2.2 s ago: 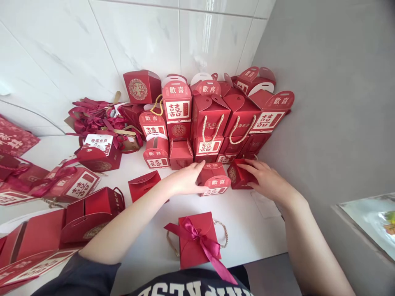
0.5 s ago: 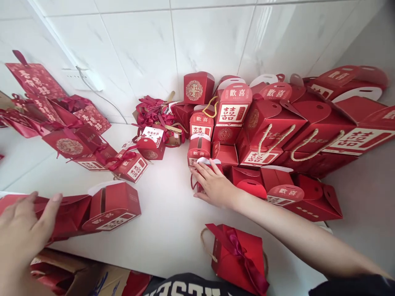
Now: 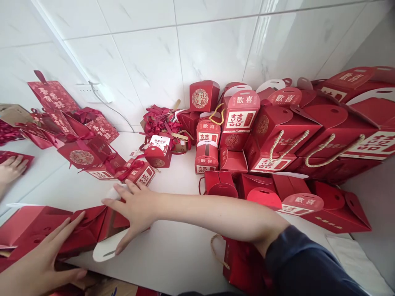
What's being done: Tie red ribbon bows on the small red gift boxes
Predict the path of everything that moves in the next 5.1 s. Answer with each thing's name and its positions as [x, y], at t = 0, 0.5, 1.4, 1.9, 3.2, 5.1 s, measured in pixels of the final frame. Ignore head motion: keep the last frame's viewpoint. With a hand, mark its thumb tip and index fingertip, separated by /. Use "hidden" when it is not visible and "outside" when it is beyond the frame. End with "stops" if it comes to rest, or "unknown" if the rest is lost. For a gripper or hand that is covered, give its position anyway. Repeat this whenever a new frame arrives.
red double-happiness box with arched handle: [117, 229] [155, 234] [181, 149] [185, 152] stops
red petal-top box with gold emblem: [109, 224] [121, 222] [187, 180] [191, 181] stops
small red petal-top box with cord handles: [158, 155] [158, 155] [158, 155] [161, 154] [169, 234] [177, 210]
white illustrated wedding card: [159, 144] [159, 144] [159, 144] [160, 143] [188, 213] [213, 175]
right hand: [115, 253]/[103, 199] [148, 208]/[142, 211] [182, 152]/[176, 145] [207, 138]/[200, 132] [204, 189]/[186, 183] [217, 195]/[212, 163]

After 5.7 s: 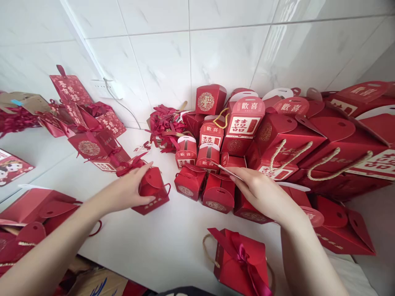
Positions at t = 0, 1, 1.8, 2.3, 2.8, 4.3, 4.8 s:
small red petal-top box with cord handles: [151, 191] [167, 149] stops
white illustrated wedding card: [230, 172] [242, 170] [239, 193] [232, 200] [185, 91] hidden hidden
small red gift box with ribbon bow: [130, 168] [142, 169] [168, 174] stops
light red box with arched handles: hidden hidden [99, 242] [99, 242] [131, 218] hidden [212, 143]
larger red petal-top box with gold emblem: hidden [103, 292] [103, 292] [103, 292] [103, 292] [236, 151] [239, 153]
left hand: [154, 197]/[151, 163] [145, 179]/[146, 152] [151, 180]/[152, 159] unknown
right hand: [234, 178]/[222, 169] [249, 176]/[238, 170] [250, 199]/[235, 193] [239, 193]/[245, 201] [203, 106]/[193, 96] [241, 161]/[228, 135] [234, 161]/[227, 156]

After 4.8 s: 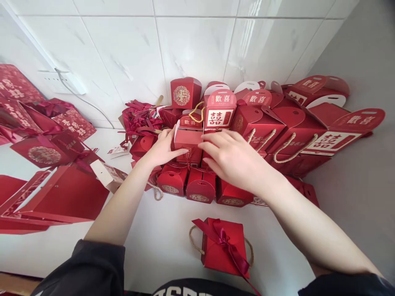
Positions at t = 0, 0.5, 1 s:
red box with white illustrated top: [110, 176] [118, 181] hidden
left hand: [187, 151]/[179, 123] [119, 176]/[91, 164] unknown
right hand: [210, 156]/[204, 151] [196, 184]/[199, 186] [200, 188]/[204, 191]

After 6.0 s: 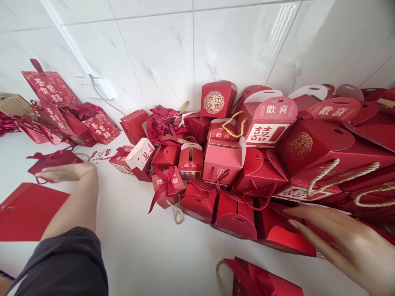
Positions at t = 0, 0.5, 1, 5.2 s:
small white printed tag: [101, 155] [102, 152] [99, 133] [171, 126]
left hand: [91, 154]/[50, 157] [118, 158]/[102, 151] [103, 137]/[101, 140] unknown
right hand: [302, 228]/[288, 214] [293, 223]/[283, 212] [299, 222]/[287, 211] [330, 289]/[301, 254]

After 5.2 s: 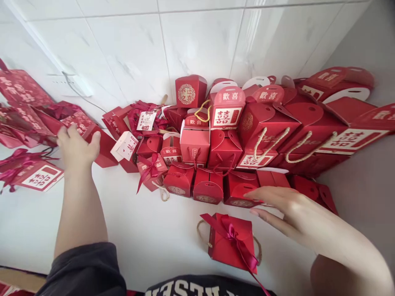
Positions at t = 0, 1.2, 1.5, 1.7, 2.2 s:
red gift box with large ribbon bow and rope handles: [231, 241] [239, 235] [240, 232] [242, 228] [236, 217]
right hand: [257, 212]/[246, 198] [253, 229]/[263, 236] [248, 222]/[261, 230] [253, 213]/[256, 215] [215, 244]/[205, 230]

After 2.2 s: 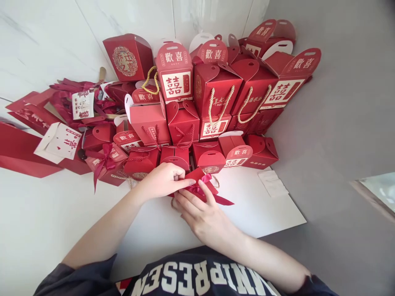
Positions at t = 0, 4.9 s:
small red gift box with ribbon bow: [108, 164] outside
left hand: [195, 183]/[174, 185] outside/[11, 222]

